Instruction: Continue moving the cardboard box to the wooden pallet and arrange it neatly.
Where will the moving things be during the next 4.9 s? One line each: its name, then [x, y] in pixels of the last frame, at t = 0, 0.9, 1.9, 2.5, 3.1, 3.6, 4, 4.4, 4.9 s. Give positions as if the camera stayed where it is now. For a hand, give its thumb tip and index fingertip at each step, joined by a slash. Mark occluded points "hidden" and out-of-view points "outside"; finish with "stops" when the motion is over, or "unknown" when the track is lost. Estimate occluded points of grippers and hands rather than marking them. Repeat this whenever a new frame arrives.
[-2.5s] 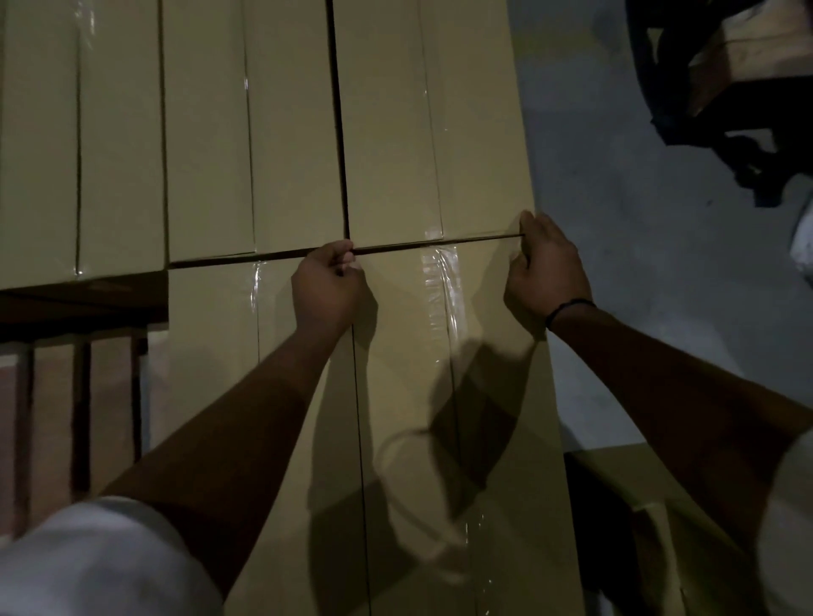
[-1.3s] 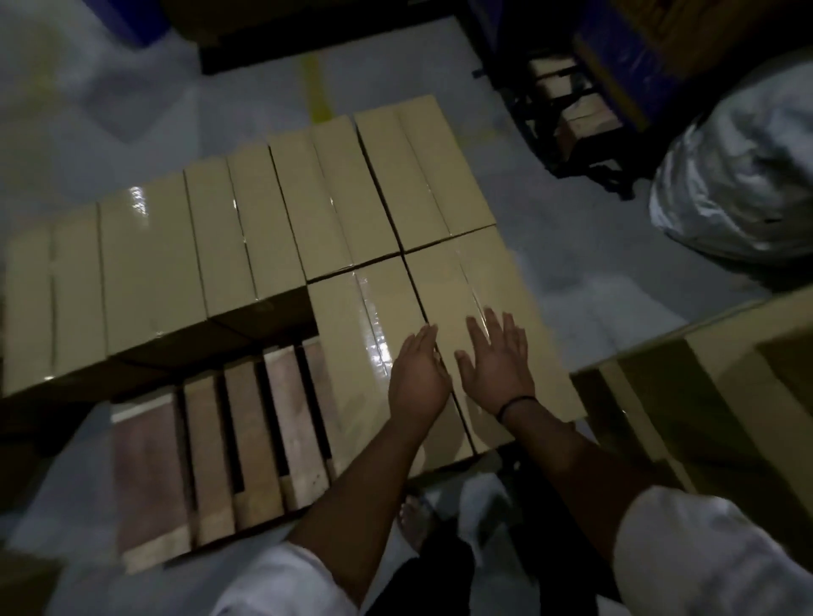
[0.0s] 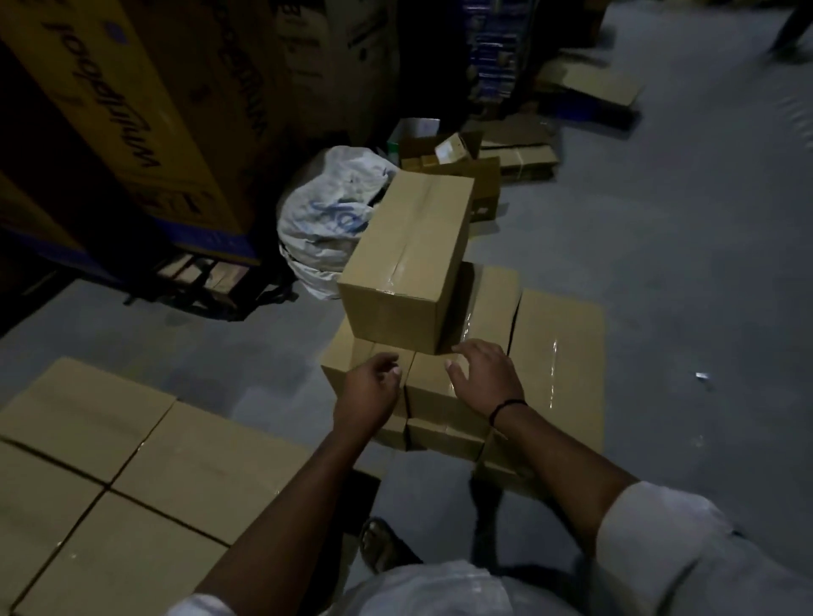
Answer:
taped brown cardboard box: [406, 241] [406, 241] [416, 232] [407, 238] [293, 302] outside outside outside outside
left hand: [395, 365]/[395, 354] [368, 247]/[367, 243] [396, 237]/[387, 222] [399, 239]/[380, 222] [290, 307]/[249, 292] outside outside outside outside
right hand: [450, 363]/[453, 351] [416, 255]/[428, 243] [420, 239]/[437, 226] [408, 238]/[429, 227] [298, 301]/[312, 272] outside/[116, 544] outside outside outside

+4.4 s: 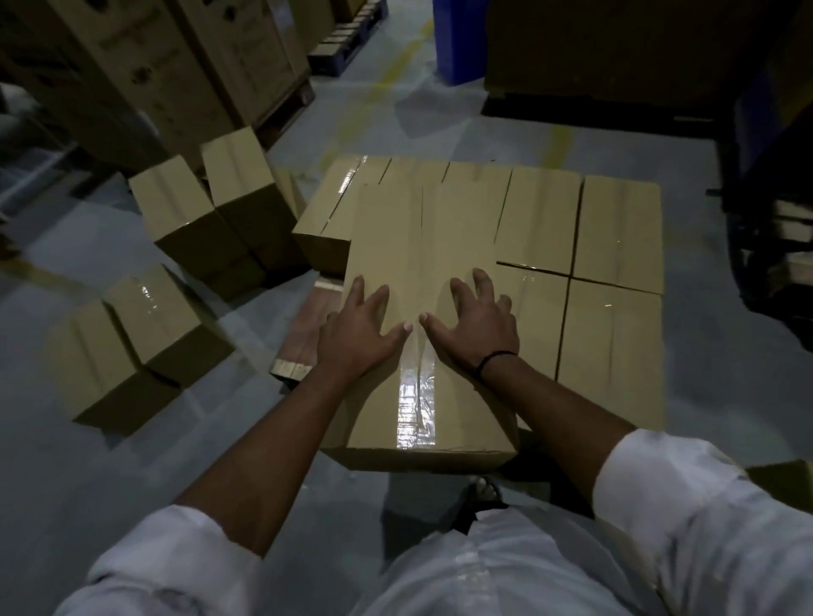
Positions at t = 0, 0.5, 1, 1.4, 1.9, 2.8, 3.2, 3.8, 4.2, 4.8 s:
taped brown cardboard box: [420, 311] [415, 301] [416, 321] [432, 334] [433, 342] [444, 341] stops
left hand: [410, 321]/[383, 283] [393, 298]/[377, 268] [382, 304]/[376, 279] [400, 316]/[396, 294] [406, 333]/[400, 311] [414, 335]/[411, 310] [416, 352]/[414, 319] [411, 374]/[403, 338] [410, 380]/[402, 338] [404, 383]/[402, 339]
right hand: [425, 314]/[456, 281] [411, 292]/[440, 271] [400, 299]/[426, 287] [415, 316]/[438, 306] [421, 329]/[441, 317] [432, 328]/[456, 313] [434, 337]/[457, 319] [410, 404]/[443, 373] [423, 410]/[444, 375] [424, 405]/[441, 370]

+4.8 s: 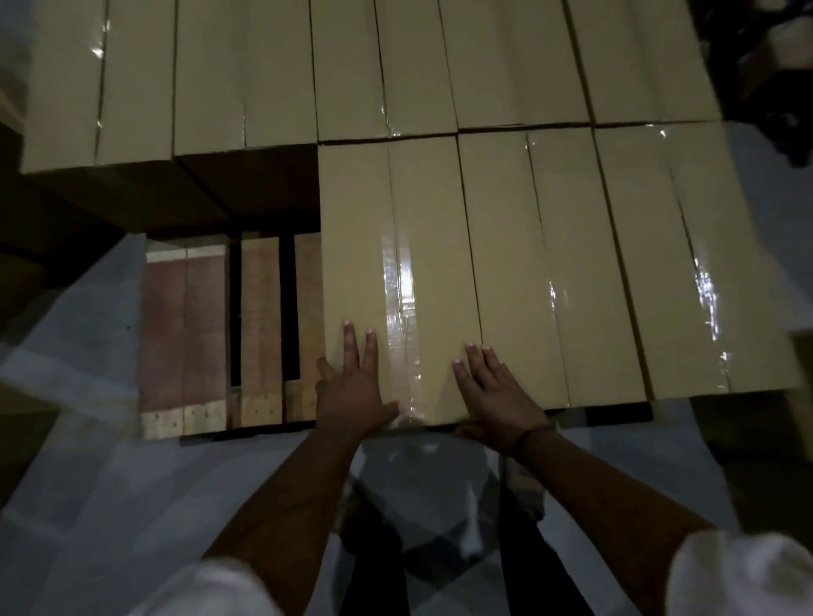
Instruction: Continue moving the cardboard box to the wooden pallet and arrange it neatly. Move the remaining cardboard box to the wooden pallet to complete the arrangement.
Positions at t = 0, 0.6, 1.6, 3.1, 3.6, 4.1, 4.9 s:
taped brown cardboard box: [399, 277] [423, 278] stops
left hand: [407, 405]/[371, 327] [282, 577]/[239, 415] unknown
right hand: [456, 426]/[458, 353] [268, 511]/[286, 370] unknown

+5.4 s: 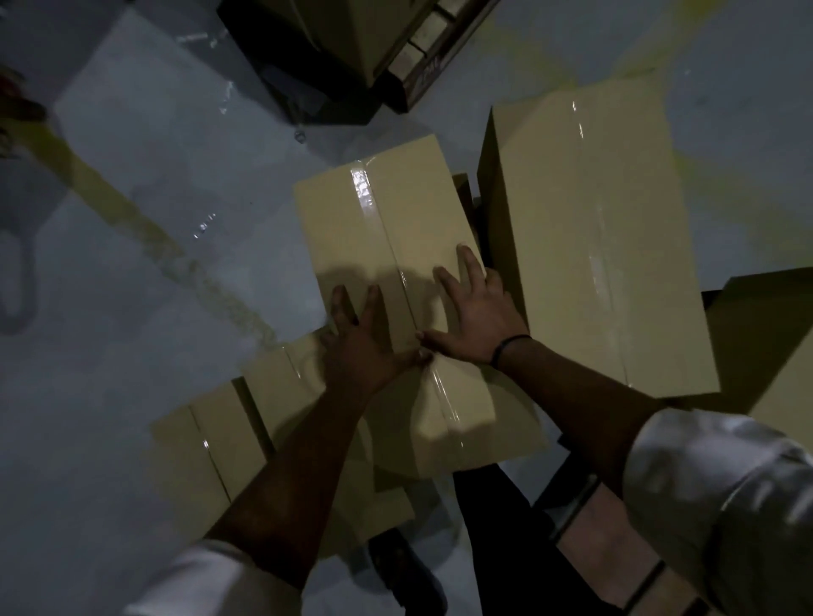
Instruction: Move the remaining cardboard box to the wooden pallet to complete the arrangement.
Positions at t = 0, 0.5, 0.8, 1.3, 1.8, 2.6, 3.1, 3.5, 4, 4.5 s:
taped brown cardboard box: [410, 305] [395, 489] outside outside outside outside outside outside outside outside
left hand: [430, 352]/[371, 283] [405, 615]/[330, 464] outside outside outside outside outside outside outside outside
right hand: [419, 334]/[440, 265] [382, 540]/[454, 429] outside outside outside outside outside outside outside outside

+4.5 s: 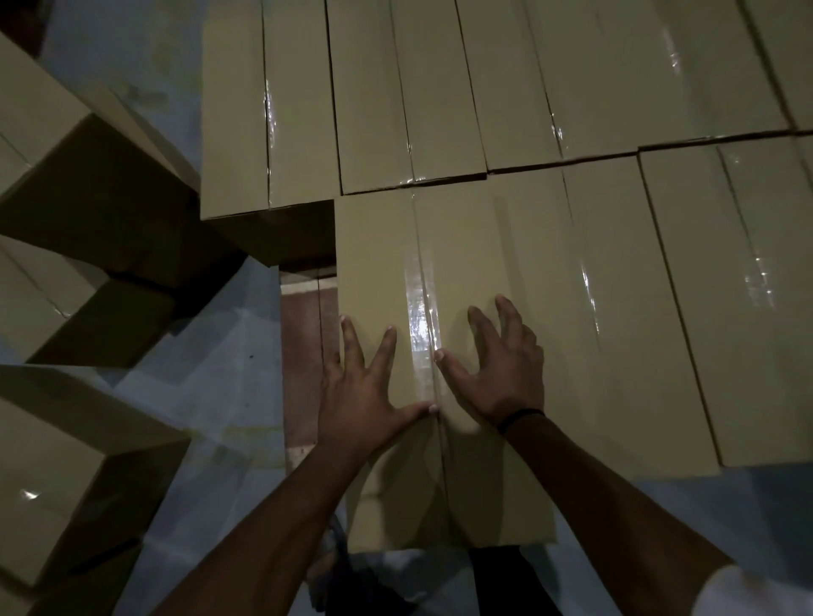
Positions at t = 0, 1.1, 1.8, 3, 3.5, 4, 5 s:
taped brown cardboard box: [433, 356] [433, 328] [426, 317] [440, 307] stops
left hand: [438, 404]/[388, 324] [438, 384]/[398, 318] [434, 506]/[404, 407] outside/[286, 486] outside unknown
right hand: [442, 351]/[475, 309] [462, 363]/[494, 314] [504, 504]/[516, 424] outside/[383, 507] outside unknown

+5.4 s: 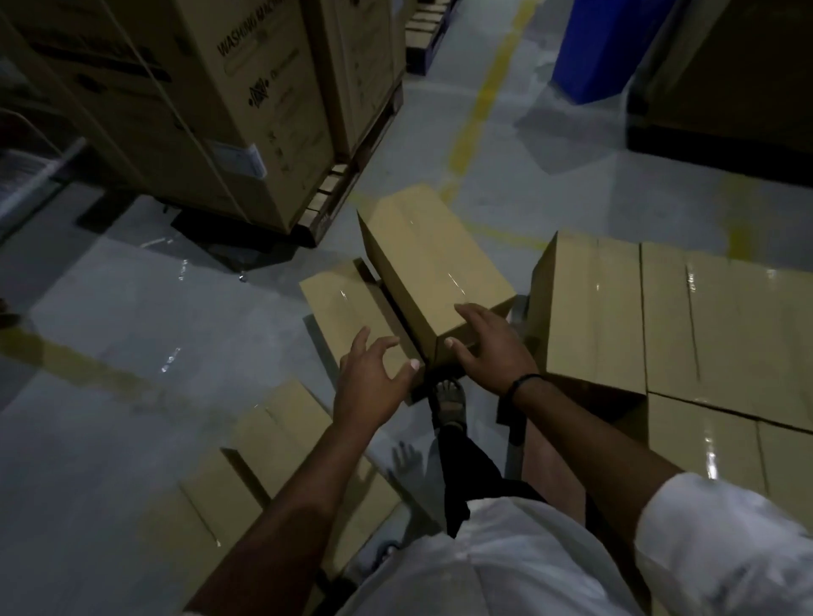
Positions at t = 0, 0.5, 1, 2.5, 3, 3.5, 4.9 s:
taped brown cardboard box: [434, 258] [434, 258] [426, 250] [544, 431] [674, 615] [669, 610] [589, 487]
left hand: [415, 360]/[400, 339] [433, 270]/[416, 264] [431, 261]/[405, 252] [564, 487]/[521, 391] outside/[646, 560] outside/[643, 567] [594, 528]/[575, 472]
right hand: [451, 338]/[459, 304] [440, 261]/[444, 244] [440, 251]/[448, 231] [556, 431]/[589, 392] outside/[717, 573] outside/[710, 583] [614, 503]/[628, 483]

